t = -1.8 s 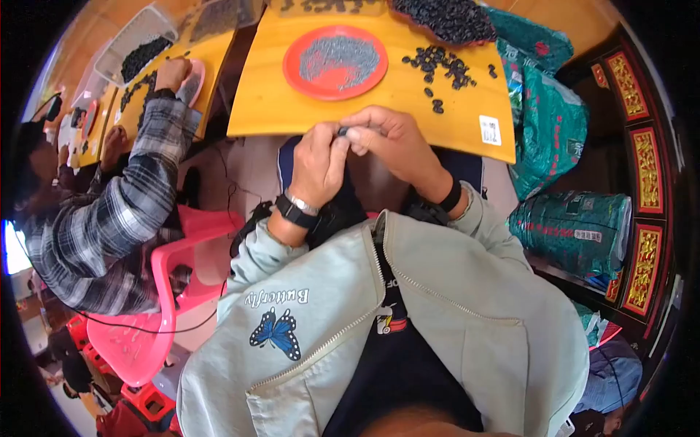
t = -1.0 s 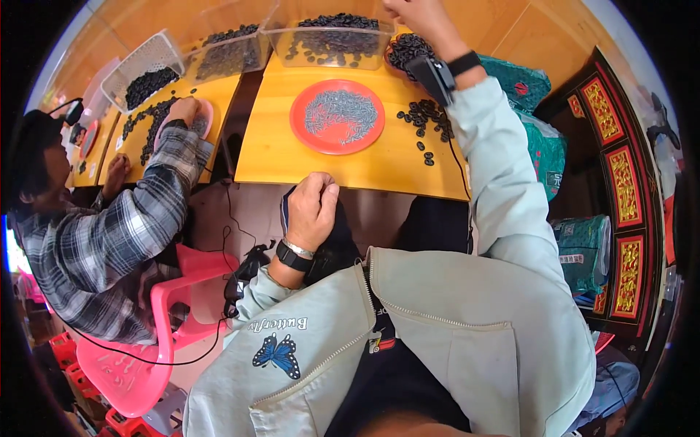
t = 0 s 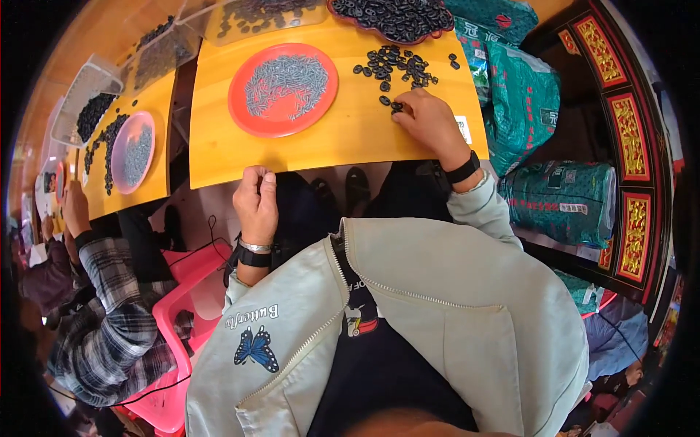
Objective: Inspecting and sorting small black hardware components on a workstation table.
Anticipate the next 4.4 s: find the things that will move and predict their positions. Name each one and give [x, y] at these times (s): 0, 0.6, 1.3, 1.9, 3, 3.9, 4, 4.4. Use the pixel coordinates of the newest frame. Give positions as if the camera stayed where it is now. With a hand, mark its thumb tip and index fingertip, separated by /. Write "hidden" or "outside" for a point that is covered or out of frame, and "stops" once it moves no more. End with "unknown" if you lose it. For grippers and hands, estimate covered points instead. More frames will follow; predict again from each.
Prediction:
black oval plastic piece: [397, 107] [399, 102] [391, 95] hidden hidden hidden hidden [390, 94]
left hand: [268, 174]/[267, 177] [279, 176]/[277, 179] [276, 176]/[275, 178] [279, 178]/[275, 179] [279, 187]/[276, 187] [341, 190]/[337, 188] [370, 182]/[366, 181] [383, 151]/[379, 143]
right hand: [399, 116]/[401, 103] [401, 108]/[407, 101] [395, 100]/[401, 95] [390, 93]/[395, 91] [397, 85]/[397, 77] [380, 87]/[382, 76] [389, 89]/[393, 78] [398, 98]/[400, 87]

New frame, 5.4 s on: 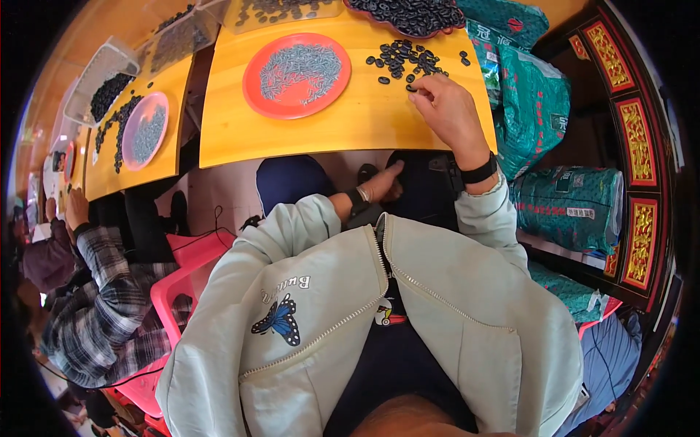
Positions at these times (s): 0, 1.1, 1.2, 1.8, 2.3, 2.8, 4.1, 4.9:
left hand: [400, 163]/[402, 187] [397, 149]/[405, 148] [390, 150]/[398, 152] [400, 155]/[399, 168] [394, 160]/[401, 163] [385, 155]/[385, 170] [389, 160]/[399, 166] [385, 154]/[387, 174]
right hand: [416, 96]/[418, 85] [411, 99]/[413, 88] [413, 98]/[415, 87] [405, 100]/[408, 89] [403, 100]/[406, 89] [410, 100]/[412, 91] [399, 108]/[402, 96] [396, 106]/[398, 95]

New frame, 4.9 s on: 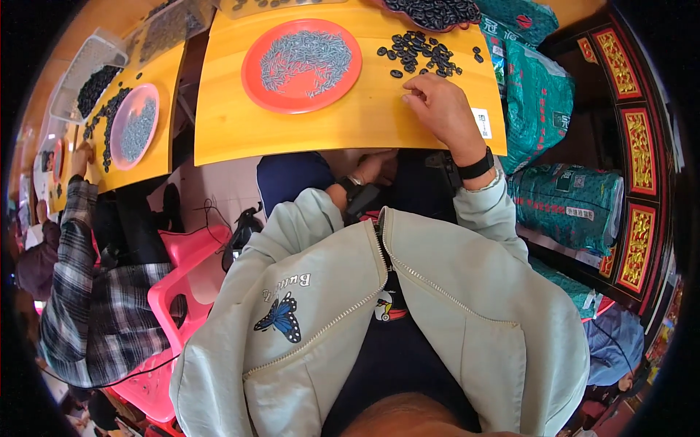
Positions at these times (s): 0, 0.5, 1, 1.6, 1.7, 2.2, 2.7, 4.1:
black oval plastic piece: hidden hidden hidden [426, 87] [426, 87] [426, 87] [426, 87] [395, 80]
left hand: [392, 146]/[393, 166] [407, 157]/[411, 171] [408, 158]/[408, 162] [404, 162]/[405, 186] [380, 143]/[390, 171] [274, 123]/[299, 124] [261, 128]/[292, 135] [284, 141]/[297, 148]
right hand: [409, 96]/[412, 86] [404, 101]/[405, 93] [406, 103]/[408, 94] [440, 81]/[443, 73] [448, 80]/[452, 72] [309, 168]/[301, 158] [307, 180]/[304, 173] [401, 81]/[392, 72]

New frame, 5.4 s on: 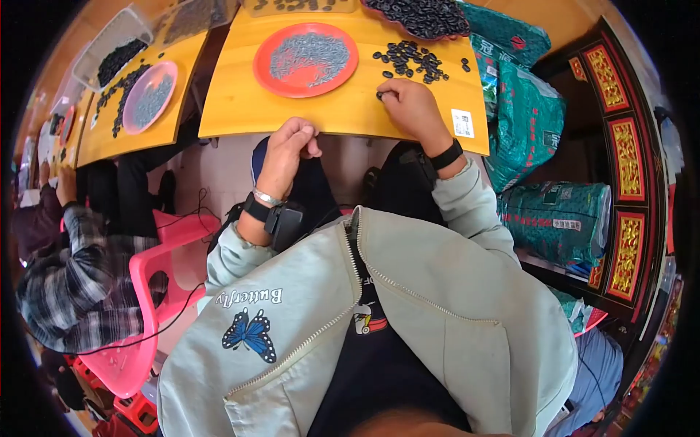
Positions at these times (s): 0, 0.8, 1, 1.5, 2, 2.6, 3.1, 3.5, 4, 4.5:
black oval plastic piece: [380, 95] [397, 94] stops
black oval shell with brass insert: hidden hidden hidden hidden [327, 138] [313, 127] [317, 130] [306, 128] [280, 124] [282, 126]
right hand: [385, 94]/[382, 91] [424, 70]/[422, 66] [423, 70]/[423, 69] [425, 64]/[426, 64] [343, 138]/[334, 134] [327, 127]/[321, 125] [324, 126]/[323, 123] [314, 125]/[310, 122] [309, 83]/[308, 79] [307, 70]/[315, 69]

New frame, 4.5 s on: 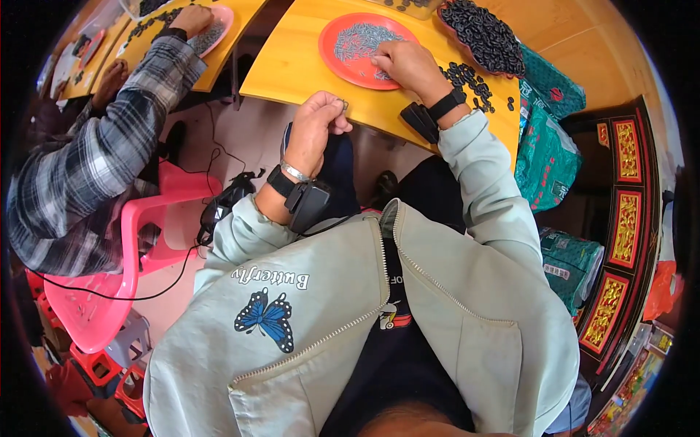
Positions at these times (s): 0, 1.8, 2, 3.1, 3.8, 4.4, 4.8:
left hand: [338, 102]/[341, 109] [339, 103]/[342, 112] [339, 105]/[342, 113] [345, 113]/[346, 118] [352, 111]/[349, 116] [348, 112]/[348, 118] [344, 105]/[345, 113]
right hand: [377, 59]/[384, 60] [373, 64]/[378, 64] [376, 54]/[379, 50] [359, 106]/[354, 109] [365, 106]/[366, 107] [359, 106]/[359, 106] [375, 99]/[366, 91]

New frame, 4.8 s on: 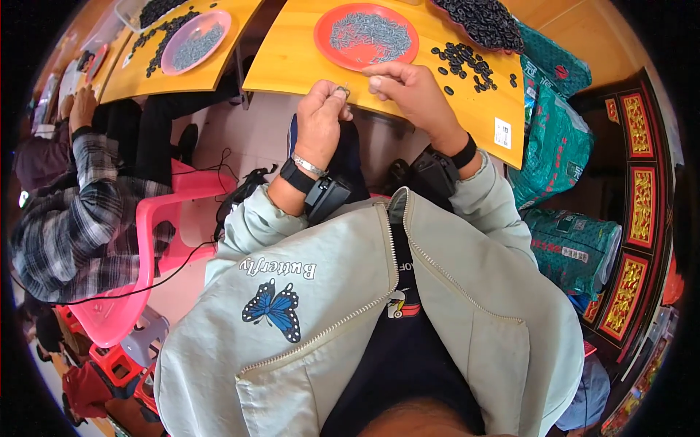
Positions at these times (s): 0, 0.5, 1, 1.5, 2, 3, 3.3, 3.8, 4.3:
black oval plastic shell: hidden hidden [456, 70] [440, 70] [418, 70] [369, 85] [369, 82] [360, 84] [356, 87]
right hand: [373, 83]/[364, 76] [414, 96]/[411, 94] [462, 68]/[462, 64] [447, 64]/[448, 63] [424, 74]/[416, 63] [376, 91]/[370, 78] [375, 91]/[368, 78] [370, 85]/[363, 78] [365, 89]/[358, 83]

